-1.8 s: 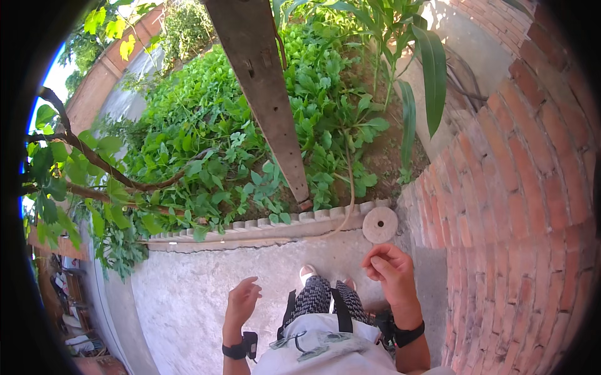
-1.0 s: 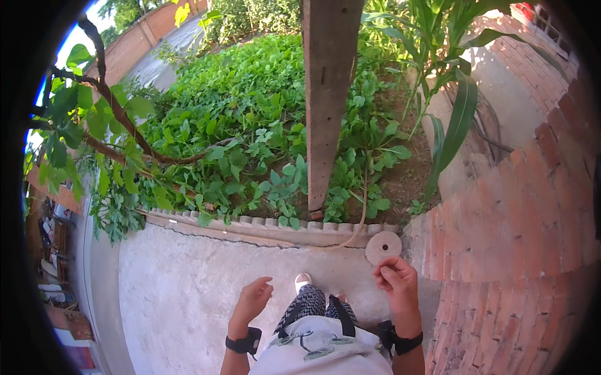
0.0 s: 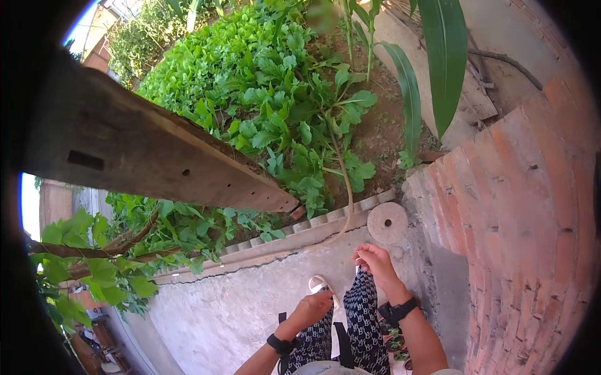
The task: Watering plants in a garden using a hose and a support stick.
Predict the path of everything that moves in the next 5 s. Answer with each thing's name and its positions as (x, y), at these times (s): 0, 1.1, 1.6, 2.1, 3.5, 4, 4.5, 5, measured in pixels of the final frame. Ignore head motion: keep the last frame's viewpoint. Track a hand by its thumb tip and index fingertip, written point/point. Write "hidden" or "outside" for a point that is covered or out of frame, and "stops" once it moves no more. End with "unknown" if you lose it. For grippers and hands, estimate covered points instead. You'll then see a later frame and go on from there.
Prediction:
tan garden hose: (347, 221) (350, 217) (325, 226) (315, 268) (319, 336) (305, 340) stops
left hand: (330, 301)/(332, 293) (346, 295)/(345, 293) (333, 264)/(321, 250) (317, 315)/(312, 314) (304, 356)/(300, 356) (290, 369)/(287, 366) outside outside
right hand: (361, 249)/(357, 249) (347, 206)/(349, 205) (322, 256)/(322, 253) (315, 243)/(314, 249) (324, 311)/(324, 316) (343, 322)/(343, 323) (341, 332)/(340, 331) (345, 321)/(344, 320)

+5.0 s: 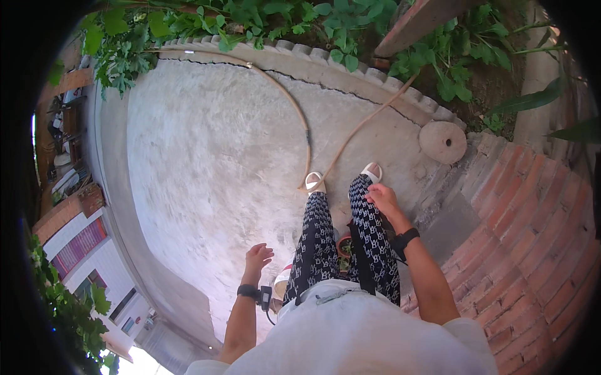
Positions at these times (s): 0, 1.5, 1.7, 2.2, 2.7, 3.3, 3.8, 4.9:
left hand: (265, 245)/(266, 243) (202, 247)/(206, 244) (214, 257)/(217, 254) (221, 269)/(225, 265) (208, 267)/(210, 263) (217, 243)/(220, 238) (213, 218)/(216, 213) (266, 217)/(267, 211)
right hand: (374, 189)/(370, 188) (329, 190)/(328, 185) (296, 150)/(297, 147) (268, 156)/(270, 153) (274, 201)/(276, 198) (350, 188)/(349, 184) (363, 221)/(362, 217) (444, 206)/(443, 203)

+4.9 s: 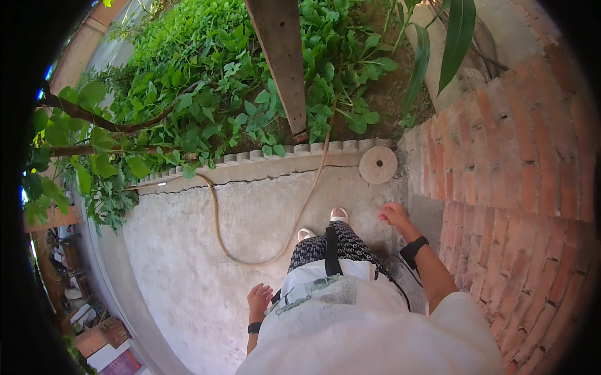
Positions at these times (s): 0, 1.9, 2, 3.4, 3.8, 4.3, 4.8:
tan garden hose: (254, 264) (254, 264) (254, 264) (277, 196) (312, 194) (316, 188) (331, 174)
left hand: (262, 285)/(262, 281) (280, 248)/(282, 245) (281, 244)/(283, 242) (309, 190)/(297, 180) (305, 208)/(301, 203) (297, 239)/(294, 229) (305, 228)/(302, 221)
right hand: (382, 208)/(381, 207) (340, 165)/(338, 168) (337, 167)/(336, 169) (306, 180)/(306, 184) (319, 150)/(316, 154) (338, 107)/(334, 109) (358, 82)/(354, 82)

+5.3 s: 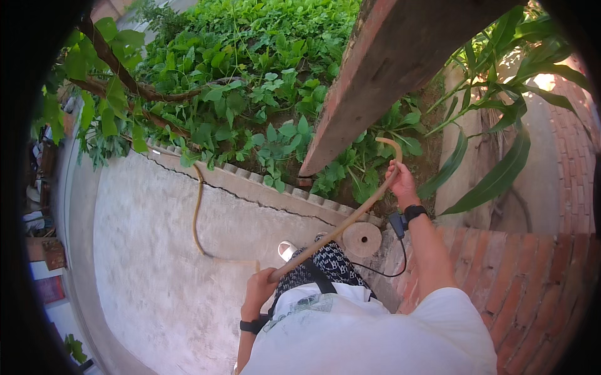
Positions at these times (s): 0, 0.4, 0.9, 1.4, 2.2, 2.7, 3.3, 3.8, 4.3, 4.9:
tan garden hose: (329, 238) (341, 226) (358, 220) (365, 222) (372, 210) (385, 196) (400, 190) (413, 169) (414, 167) (400, 167)
left hand: (277, 277)/(276, 269) (294, 263)/(292, 255) (306, 262)/(304, 254) (308, 263)/(306, 256) (305, 263)/(304, 257) (322, 252)/(319, 246) (339, 239)/(335, 234) (348, 225)/(349, 213) (349, 221)/(350, 209) (326, 228)/(325, 224)
right hand: (399, 158)/(394, 157) (406, 147)/(402, 149) (417, 151)/(413, 151) (427, 155)/(422, 155) (428, 143)/(425, 143) (444, 127)/(442, 125) (465, 122)/(462, 118) (475, 109)/(471, 106) (476, 109)/(472, 106) (471, 103)/(464, 100)

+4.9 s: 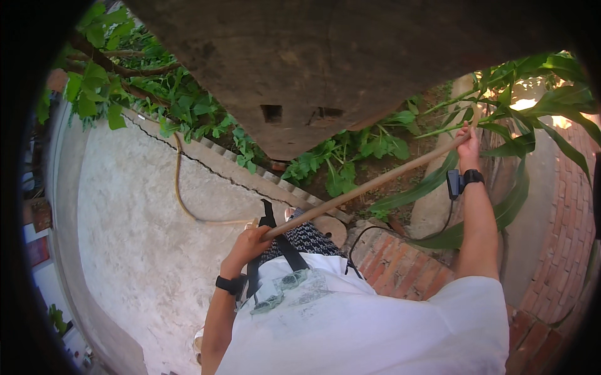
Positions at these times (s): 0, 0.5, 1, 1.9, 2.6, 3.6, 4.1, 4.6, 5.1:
tan garden hose: (357, 192) (338, 195) (312, 205) (262, 257) (265, 250) (265, 262) (254, 272) (246, 276) (241, 271)
left hand: (270, 238)/(270, 233) (254, 248)/(252, 241) (229, 265)/(228, 260) (201, 300)/(198, 295) (215, 302)/(211, 297) (206, 305)/(203, 300) (196, 308)/(194, 304) (187, 306)/(186, 301) (185, 312)/(182, 307)
right hand: (471, 123)/(464, 118) (441, 110)/(437, 109) (406, 113)/(402, 112) (364, 158)/(358, 158) (358, 128)/(354, 126) (368, 174)/(362, 173) (358, 191)/(354, 191) (358, 209)/(354, 208) (339, 192)/(335, 191)

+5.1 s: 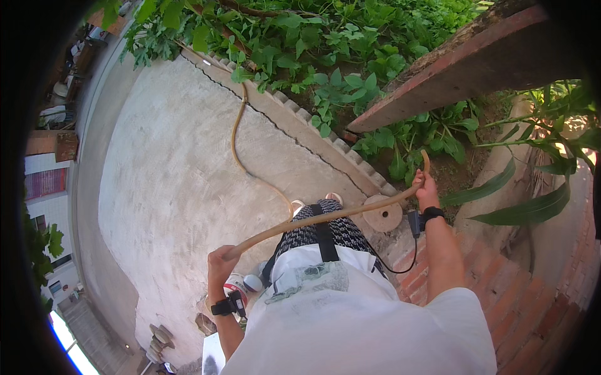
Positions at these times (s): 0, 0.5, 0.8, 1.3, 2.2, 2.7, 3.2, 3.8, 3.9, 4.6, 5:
tan garden hose: (319, 218) (274, 210) (256, 196) (293, 154) (301, 137) (298, 149) (238, 154) (197, 123) (194, 117) (189, 109) (206, 112)
left hand: (234, 253)/(233, 246) (208, 280)/(205, 275) (217, 268)/(216, 265) (257, 229)/(252, 227) (264, 206)/(261, 203) (261, 237)/(258, 235) (184, 246)/(185, 247) (136, 210)/(136, 209) (132, 204)/(133, 204) (117, 185)/(119, 189) (164, 198)/(160, 199)
right hand: (424, 168)/(420, 167) (357, 120)/(352, 122) (330, 66)/(326, 69) (354, 34)/(351, 36) (381, 15)/(375, 17) (374, 3)/(372, 6) (359, 15)/(358, 12) (348, 14)/(342, 16) (345, 12)/(339, 14) (337, 23)/(333, 24) (321, 10)/(319, 12)

